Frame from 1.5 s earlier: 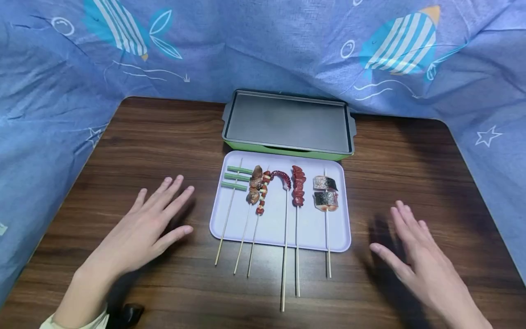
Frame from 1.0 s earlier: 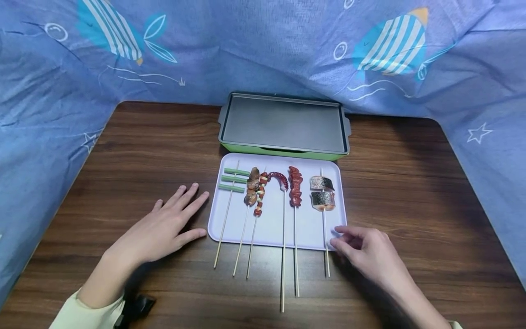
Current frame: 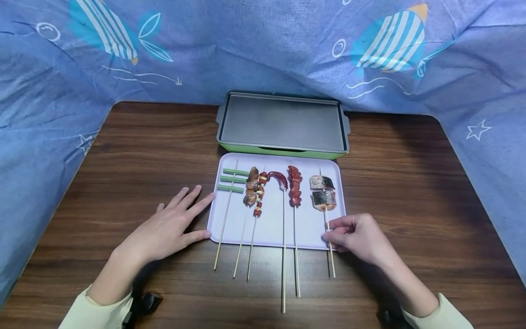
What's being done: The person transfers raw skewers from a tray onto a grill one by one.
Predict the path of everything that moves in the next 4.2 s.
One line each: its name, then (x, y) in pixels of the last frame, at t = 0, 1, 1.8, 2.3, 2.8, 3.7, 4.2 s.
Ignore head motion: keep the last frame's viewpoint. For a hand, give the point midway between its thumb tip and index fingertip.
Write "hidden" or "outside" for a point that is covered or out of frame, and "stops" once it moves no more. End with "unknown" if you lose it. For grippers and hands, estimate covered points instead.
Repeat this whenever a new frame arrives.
fish chunk skewer: (324, 199) (339, 202) (346, 183) (343, 161) (341, 143) (333, 126) (331, 124)
right hand: (326, 234) (346, 245) (354, 224) (350, 198) (345, 176) (338, 151) (336, 149)

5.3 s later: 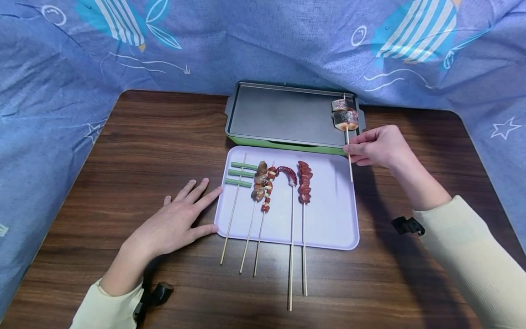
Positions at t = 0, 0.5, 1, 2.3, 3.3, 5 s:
red meat skewer: (304, 191) (304, 191) (304, 191) (304, 191) (305, 190) (315, 188)
right hand: (348, 146) (352, 146) (359, 165) (325, 223) (303, 231) (318, 232)

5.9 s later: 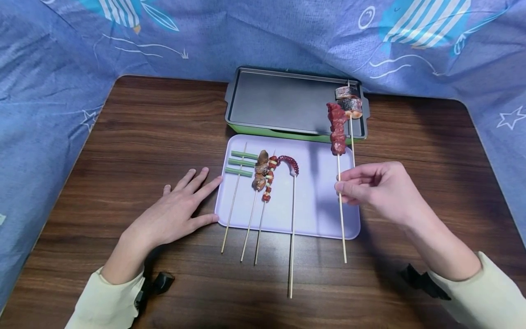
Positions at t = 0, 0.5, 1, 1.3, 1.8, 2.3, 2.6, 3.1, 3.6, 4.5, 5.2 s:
red meat skewer: (338, 138) (332, 118) (330, 105) (329, 102) stops
right hand: (339, 185) (332, 159) (328, 139) (327, 135) (328, 132) (326, 131) (326, 132) (327, 132) (336, 136) (318, 217) (303, 219)

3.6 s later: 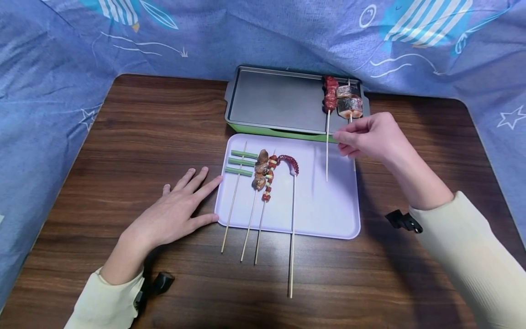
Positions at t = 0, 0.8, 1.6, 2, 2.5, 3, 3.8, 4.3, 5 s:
octopus tentacle skewer: (293, 166) (293, 166) (293, 166) (293, 166) (294, 167) (297, 167) (298, 162) (306, 133) (314, 93)
right hand: (337, 136) (318, 216) (303, 219) (297, 217) (293, 216) (298, 216) (303, 219) (308, 194) (312, 145)

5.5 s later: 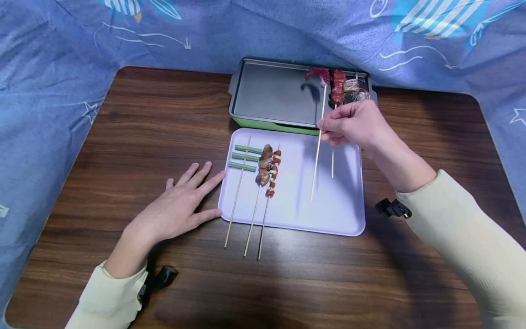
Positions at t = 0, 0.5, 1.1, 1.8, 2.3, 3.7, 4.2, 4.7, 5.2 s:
right hand: (320, 124) (319, 118) (320, 116) (319, 120) (321, 121) (328, 201) (299, 211) (281, 212) (269, 211)

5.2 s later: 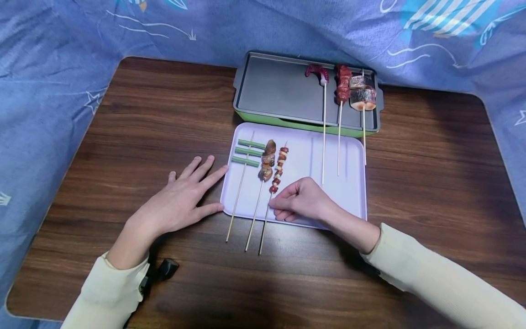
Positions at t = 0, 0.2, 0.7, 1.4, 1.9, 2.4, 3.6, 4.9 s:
red and yellow chunk skewer: (278, 174) (278, 173) (279, 174) (283, 175) (276, 188) (278, 161) (302, 89) (297, 87)
right hand: (271, 207) (269, 207) (268, 207) (280, 210) (276, 225) (278, 204) (295, 120) (291, 110)

